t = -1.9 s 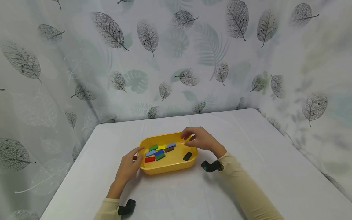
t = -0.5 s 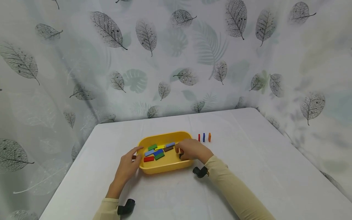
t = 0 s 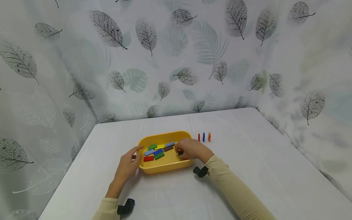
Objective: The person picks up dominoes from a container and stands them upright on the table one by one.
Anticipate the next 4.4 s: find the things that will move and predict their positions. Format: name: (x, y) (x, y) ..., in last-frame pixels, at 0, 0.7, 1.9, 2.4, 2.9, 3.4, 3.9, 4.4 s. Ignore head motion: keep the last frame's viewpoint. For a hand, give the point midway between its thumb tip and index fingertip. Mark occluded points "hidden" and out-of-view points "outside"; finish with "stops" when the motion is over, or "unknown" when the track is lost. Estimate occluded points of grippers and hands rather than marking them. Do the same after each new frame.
black domino: (180, 153) (180, 151) (181, 140) (188, 135) (194, 131) (201, 129) (206, 128) (210, 128)
right hand: (180, 157) (178, 154) (182, 140) (188, 134) (194, 130) (202, 127) (207, 126) (210, 126)

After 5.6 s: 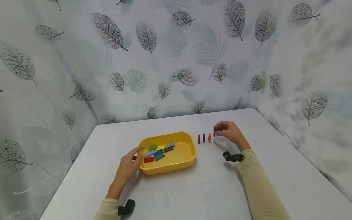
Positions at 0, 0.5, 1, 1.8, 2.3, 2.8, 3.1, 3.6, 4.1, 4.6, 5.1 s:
right hand: (216, 131) (216, 135) (216, 137) (218, 133) (219, 120) (202, 119) (187, 126) (172, 135) (166, 142) (166, 146) (167, 149)

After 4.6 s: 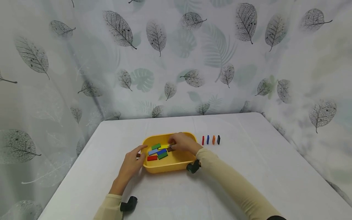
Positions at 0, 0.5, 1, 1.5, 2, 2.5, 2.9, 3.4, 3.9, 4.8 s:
light blue domino: (172, 145) (172, 147) (171, 149) (171, 151) (172, 148) (172, 146) (173, 142) (178, 139) (187, 133) (205, 128)
right hand: (171, 146) (171, 149) (172, 151) (172, 152) (172, 150) (172, 147) (173, 144) (178, 140) (186, 135) (205, 129)

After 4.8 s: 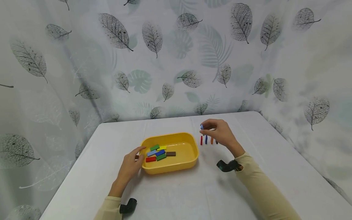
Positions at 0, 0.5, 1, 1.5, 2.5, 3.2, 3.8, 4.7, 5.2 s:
light blue domino: (202, 128) (211, 127) (216, 128) (220, 130) (222, 136) (221, 139) stops
right hand: (202, 129) (211, 127) (217, 128) (221, 129) (223, 135) (222, 138) (222, 138) (219, 129) (196, 132)

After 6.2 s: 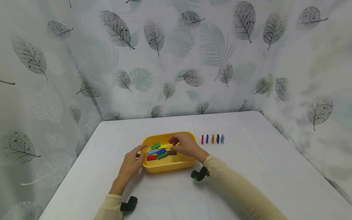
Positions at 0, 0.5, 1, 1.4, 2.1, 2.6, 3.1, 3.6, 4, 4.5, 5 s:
brown domino: (172, 153) (172, 153) (169, 152) (169, 152) (170, 150) (171, 147) (174, 145) (179, 141) (182, 140) (186, 137) (190, 134)
right hand: (171, 146) (169, 151) (169, 154) (170, 154) (169, 153) (170, 151) (173, 148) (177, 143) (180, 141) (185, 138) (189, 135)

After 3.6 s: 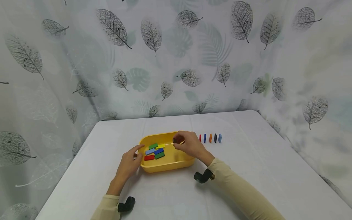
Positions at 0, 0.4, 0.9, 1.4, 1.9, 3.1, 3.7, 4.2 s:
brown domino: (177, 141) (180, 139) (184, 137) (188, 134) (194, 134) (201, 142) (201, 146) (201, 148)
right hand: (175, 143) (178, 141) (183, 138) (187, 135) (193, 134) (201, 140) (202, 144) (202, 145)

